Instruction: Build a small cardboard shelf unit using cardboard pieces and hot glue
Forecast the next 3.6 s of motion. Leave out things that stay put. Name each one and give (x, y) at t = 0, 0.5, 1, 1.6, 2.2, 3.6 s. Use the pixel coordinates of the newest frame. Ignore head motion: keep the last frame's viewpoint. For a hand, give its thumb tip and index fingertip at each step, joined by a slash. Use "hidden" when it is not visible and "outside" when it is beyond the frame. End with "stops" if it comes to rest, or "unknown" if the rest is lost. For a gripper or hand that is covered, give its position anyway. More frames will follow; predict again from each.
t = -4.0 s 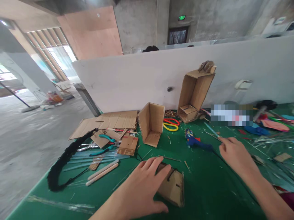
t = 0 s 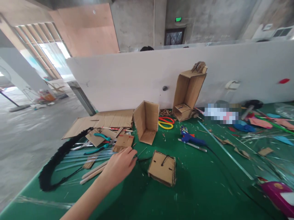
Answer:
small cardboard box with holes: (162, 168) (162, 168) (162, 168) (162, 168) (157, 136) (171, 139)
thin wooden skewer: (138, 156) (138, 148) (131, 115) (173, 116) (223, 103) (191, 95)
black string: (147, 159) (147, 159) (147, 159) (147, 159) (156, 128) (186, 113)
left hand: (135, 157)/(136, 158) (139, 150)/(139, 152) (132, 120)/(134, 118) (153, 178)/(156, 138) (154, 151)/(151, 123) (168, 103)/(172, 107)

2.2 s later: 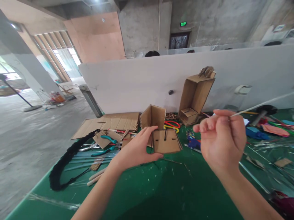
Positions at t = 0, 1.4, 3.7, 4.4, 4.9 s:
small cardboard box with holes: (165, 141) (183, 146) hidden (79, 67) (80, 89)
thin wooden skewer: (239, 113) (203, 104) (178, 137) (206, 126) (217, 128)
black string: (165, 134) (204, 124) (210, 144) (151, 91) (153, 105)
left hand: (161, 156)/(158, 127) (183, 112)/(183, 113) unknown
right hand: (211, 118)/(204, 116) (208, 122)/(189, 123) (199, 94)/(158, 105) (196, 126)/(196, 130) (206, 131)/(210, 136)

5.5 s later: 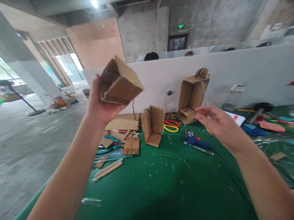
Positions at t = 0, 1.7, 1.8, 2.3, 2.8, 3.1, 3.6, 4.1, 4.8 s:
small cardboard box with holes: (120, 82) (158, 110) (158, 112) (159, 116) (159, 119) (160, 120) (160, 121) (161, 121) (158, 124)
thin wooden skewer: (207, 103) hidden (174, 106) (168, 105) (171, 109) (171, 108) (171, 108) (173, 109) (168, 113)
black string: (146, 111) (162, 98) (163, 101) (162, 107) (162, 111) (162, 111) (162, 110) (163, 110) (161, 113)
left hand: (101, 73)/(118, 76) (150, 105)/(151, 98) (152, 107)/(153, 100) (153, 119)/(156, 107) (155, 125)/(151, 108) (155, 125)/(154, 113) (152, 122)/(155, 115) (157, 123)/(156, 114) (154, 125)/(152, 116)

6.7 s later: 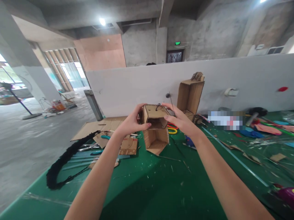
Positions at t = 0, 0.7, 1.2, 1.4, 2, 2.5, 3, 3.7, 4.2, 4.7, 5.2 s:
small cardboard box with holes: (155, 117) (154, 123) (153, 126) (151, 127) (153, 128) (155, 127) stops
thin wooden skewer: (172, 105) (164, 108) (170, 107) (160, 99) (158, 102) (192, 98) (197, 106) (195, 104) (193, 109) (195, 111) (189, 113)
black string: (160, 106) (158, 109) (160, 111) (156, 108) (151, 110) (152, 112) (153, 112) (154, 113) stops
left hand: (152, 125)/(150, 106) (145, 132)/(148, 113) (144, 131)/(145, 115) (143, 132)/(145, 115) (144, 133)/(145, 116) (147, 133)/(145, 116) (151, 134)/(146, 116) (150, 136)/(146, 117) stops
right hand: (164, 115)/(161, 105) (164, 111)/(162, 112) (170, 109)/(162, 105) (164, 98)/(157, 97) (153, 97)/(151, 101) (183, 100)/(174, 112) (197, 97)/(183, 117) (198, 94)/(176, 112) (206, 93)/(177, 111) (217, 91)/(180, 111) (214, 90)/(176, 114)

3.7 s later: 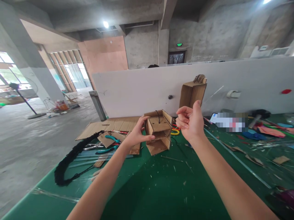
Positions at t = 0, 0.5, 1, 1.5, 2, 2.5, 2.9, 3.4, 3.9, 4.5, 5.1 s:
thin wooden skewer: (198, 106) (196, 111) (198, 112) (193, 115) (187, 115) (185, 116) (187, 115) (183, 117) (182, 118) stops
right hand: (201, 97)/(180, 114) (209, 96)/(181, 112) (219, 94)/(184, 113) (216, 93)/(180, 116) (205, 95)/(180, 116) (201, 96)/(177, 117) (208, 97)/(179, 119) (195, 97)/(175, 118) (194, 97)/(175, 120) (190, 98)/(173, 118) (199, 99)/(175, 121)

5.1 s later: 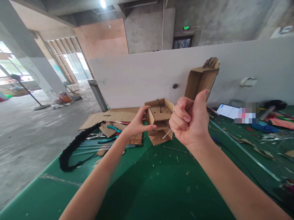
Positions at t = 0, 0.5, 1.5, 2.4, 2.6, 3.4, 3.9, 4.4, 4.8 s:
small cardboard box with holes: (160, 118) (160, 118) (159, 118) (161, 140) stops
thin wooden skewer: (191, 105) (190, 105) (190, 106) (204, 94) (194, 98) (170, 108) (173, 107) (193, 91) (198, 96)
black string: (160, 105) (160, 105) (159, 105) (159, 114) (160, 110) (159, 106) (160, 110) stops
left hand: (156, 127)/(152, 108) (156, 127)/(151, 108) (155, 127)/(151, 107) (152, 129)/(148, 120) (179, 137)/(180, 131) (174, 135)/(172, 138) (176, 134)/(173, 138) (169, 129)/(170, 136) (165, 131)/(163, 135)
right hand: (218, 78)/(183, 107) (210, 80)/(183, 104) (211, 82)/(180, 108) (201, 92)/(169, 114) (190, 98)/(168, 115) (166, 109)/(161, 122) (168, 106)/(165, 119) (191, 89)/(170, 112) (217, 74)/(187, 103)

